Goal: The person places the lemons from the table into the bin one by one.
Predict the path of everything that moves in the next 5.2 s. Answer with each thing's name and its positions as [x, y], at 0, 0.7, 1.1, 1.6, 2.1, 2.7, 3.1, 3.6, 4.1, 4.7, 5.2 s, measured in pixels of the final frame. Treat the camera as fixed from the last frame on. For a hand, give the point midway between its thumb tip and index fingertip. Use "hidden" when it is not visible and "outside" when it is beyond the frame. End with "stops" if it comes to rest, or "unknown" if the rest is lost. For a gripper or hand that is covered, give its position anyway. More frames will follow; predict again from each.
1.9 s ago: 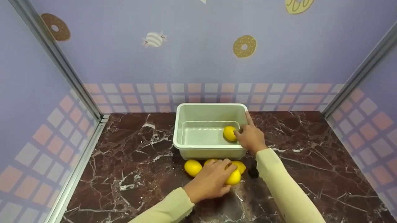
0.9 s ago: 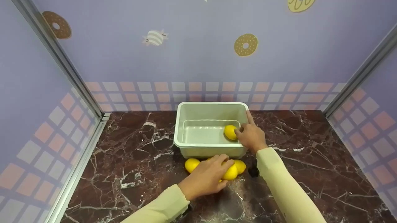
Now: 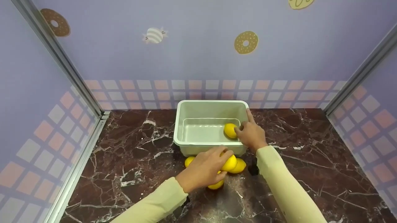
yellow lemon: [228, 162] [227, 156] [227, 154] [226, 150] [225, 146] [225, 143] [224, 141] [224, 137] [223, 133] [225, 130] [225, 127]
left hand: [226, 160] [225, 155] [224, 152] [224, 149] [223, 144] [222, 141] [223, 139] [222, 135] [222, 130] [225, 128] [224, 124]

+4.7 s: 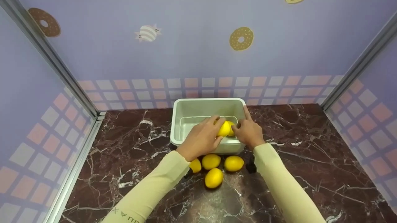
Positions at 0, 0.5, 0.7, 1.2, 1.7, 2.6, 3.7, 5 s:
yellow lemon: [222, 128] [222, 125] [223, 124] [221, 120] [219, 118] [219, 117] hidden hidden
left hand: [222, 126] [221, 122] [222, 121] [220, 118] [218, 116] [217, 115] [215, 117] [217, 128]

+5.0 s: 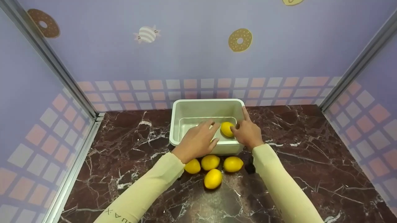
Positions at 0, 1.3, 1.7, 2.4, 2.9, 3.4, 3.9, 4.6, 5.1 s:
left hand: [216, 129] [220, 146] [220, 152] [219, 162] [218, 162] [219, 163] [217, 163] [221, 167] [223, 167]

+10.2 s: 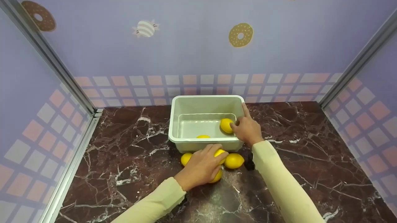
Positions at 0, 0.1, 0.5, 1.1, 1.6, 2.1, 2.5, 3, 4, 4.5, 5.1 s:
yellow lemon: [218, 156] [218, 155] [219, 153] [219, 150] [217, 146] [216, 143] [218, 139] [217, 133] [217, 123] [218, 119] [220, 115]
left hand: [221, 157] [221, 156] [222, 155] [223, 152] [222, 146] [220, 144] [222, 139] [221, 134] [222, 123] [223, 120] [224, 116]

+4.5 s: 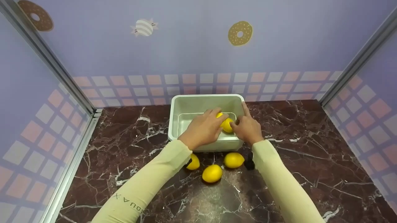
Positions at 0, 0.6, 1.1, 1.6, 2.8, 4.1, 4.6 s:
yellow lemon: [218, 119] [220, 115] [219, 115] [221, 135] stops
left hand: [223, 119] [224, 116] [223, 115] [222, 113] [219, 121] [223, 140] [226, 151]

